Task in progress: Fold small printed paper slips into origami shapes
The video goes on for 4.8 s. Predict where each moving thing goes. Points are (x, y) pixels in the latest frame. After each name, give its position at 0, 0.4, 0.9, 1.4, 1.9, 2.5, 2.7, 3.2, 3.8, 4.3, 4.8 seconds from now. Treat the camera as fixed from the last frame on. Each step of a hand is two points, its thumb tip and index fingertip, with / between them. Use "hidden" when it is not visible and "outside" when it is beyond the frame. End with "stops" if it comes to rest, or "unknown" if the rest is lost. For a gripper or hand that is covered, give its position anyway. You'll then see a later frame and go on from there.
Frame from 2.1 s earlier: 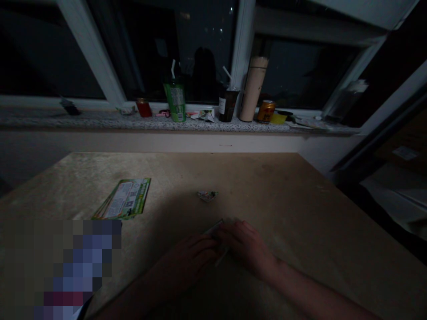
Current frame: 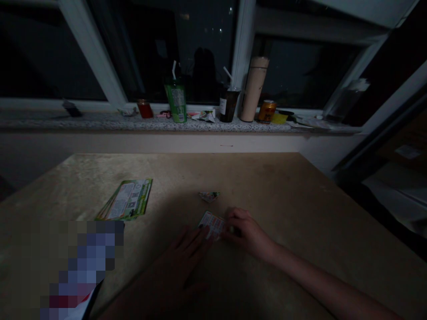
left hand: (205, 283)/(217, 239) (207, 284)/(214, 237) (211, 281)/(218, 238) (213, 284)/(217, 238) (207, 280)/(216, 239) (208, 294)/(216, 240) (207, 295)/(215, 241) (207, 290)/(213, 244) (206, 294)/(214, 240) (208, 292)/(215, 237) (211, 282)/(219, 236)
right hand: (222, 234)/(225, 234) (219, 226)/(222, 226) (220, 223)/(224, 224) (220, 223)/(222, 222) stops

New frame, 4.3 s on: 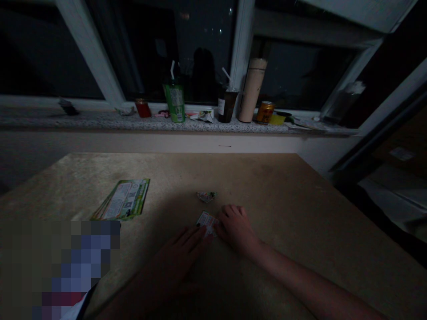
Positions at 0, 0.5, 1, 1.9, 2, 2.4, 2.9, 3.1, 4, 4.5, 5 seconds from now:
left hand: (204, 292)/(212, 237) (207, 282)/(216, 236) (209, 287)/(218, 236) unknown
right hand: (216, 223)/(219, 220) (217, 222)/(219, 221) (216, 225)/(221, 225) (221, 233)/(224, 225) (221, 232)/(225, 225) (223, 231)/(224, 224) (226, 232)/(225, 225) (228, 231)/(226, 226) (231, 230)/(225, 228) (221, 231)/(220, 228) (221, 237)/(219, 227)

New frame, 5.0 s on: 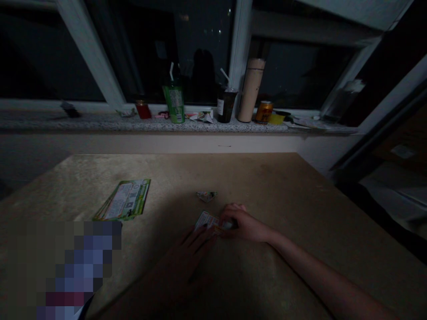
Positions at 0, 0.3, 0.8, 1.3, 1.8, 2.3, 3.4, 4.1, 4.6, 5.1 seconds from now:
small printed paper slip: (211, 223) (211, 223) (207, 226) (209, 232) (215, 223) (212, 230) (216, 234) (217, 234) (217, 235) (212, 237)
left hand: (209, 276)/(220, 238) (207, 265)/(220, 237) (202, 251)/(212, 239) (202, 245)/(210, 240) (193, 233)/(196, 219) (194, 234)/(200, 226) (214, 280)/(224, 239) (212, 278)/(221, 234) (211, 278)/(220, 236) (203, 260)/(212, 227)
right hand: (221, 236)/(219, 226) (218, 237)/(216, 228) (217, 238)/(212, 236) (216, 243)/(213, 240) (223, 217)/(222, 225) (219, 221)/(228, 232) (220, 228)/(232, 233) (218, 227)/(222, 232) (218, 232)/(216, 232) (219, 242)/(212, 233)

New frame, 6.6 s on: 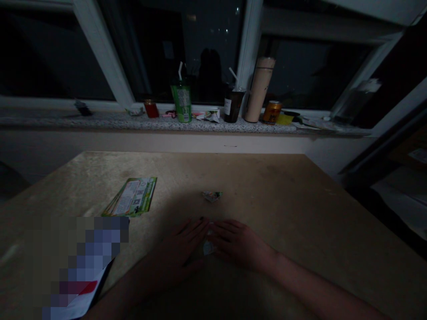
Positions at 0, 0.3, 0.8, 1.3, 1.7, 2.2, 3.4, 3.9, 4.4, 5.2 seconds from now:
left hand: (204, 261)/(212, 228) (205, 257)/(213, 227) (204, 242)/(213, 226) (200, 245)/(212, 230) (204, 274)/(215, 234) (205, 278)/(214, 233) (203, 314)/(218, 245) (201, 297)/(216, 242) (201, 290)/(216, 242) unknown
right hand: (215, 252)/(206, 240) (214, 251)/(206, 240) (215, 251)/(207, 241) (215, 250)/(206, 240) (216, 251)/(207, 242) (216, 250)/(208, 243) (218, 257)/(210, 237) (219, 257)/(210, 238) (221, 256)/(212, 234) (222, 257)/(215, 243)

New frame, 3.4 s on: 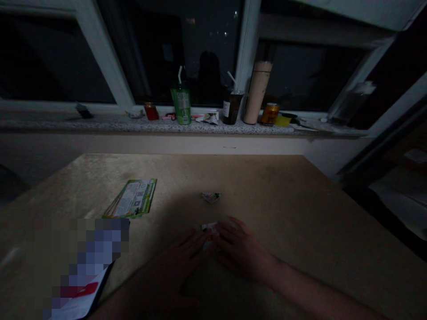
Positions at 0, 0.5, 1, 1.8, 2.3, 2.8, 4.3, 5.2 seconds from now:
left hand: (203, 314)/(218, 245) (201, 297)/(216, 243) (201, 291)/(215, 242) unknown
right hand: (218, 258)/(210, 238) (218, 258)/(210, 239) (221, 257)/(212, 235) (222, 257)/(215, 244) (223, 261)/(216, 253) (224, 261)/(215, 252) (221, 259)/(213, 228) (221, 252)/(216, 224)

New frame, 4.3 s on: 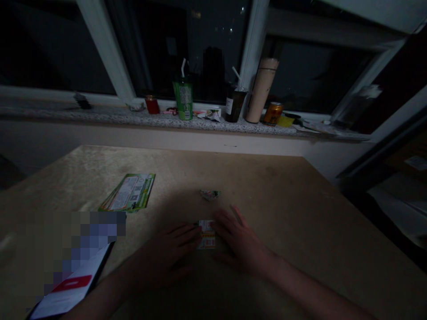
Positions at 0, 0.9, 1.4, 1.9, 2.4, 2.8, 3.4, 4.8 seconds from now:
small printed paper slip: (206, 234) (207, 233) (210, 238) (211, 239) (211, 239) (213, 232) (212, 240) (211, 231)
left hand: (192, 268)/(207, 241) (195, 242)/(200, 217) (196, 243)/(209, 227) (200, 246)/(213, 235) (211, 250)/(214, 233) (207, 246)/(216, 246) (199, 242)/(209, 246) (203, 284)/(217, 242)
right hand: (216, 257)/(210, 226) (217, 250)/(213, 222) (222, 240)/(218, 231) (220, 241)/(215, 235) (221, 243)/(217, 237) (222, 242)/(212, 232) (226, 242)/(217, 241) (225, 246)/(220, 247)

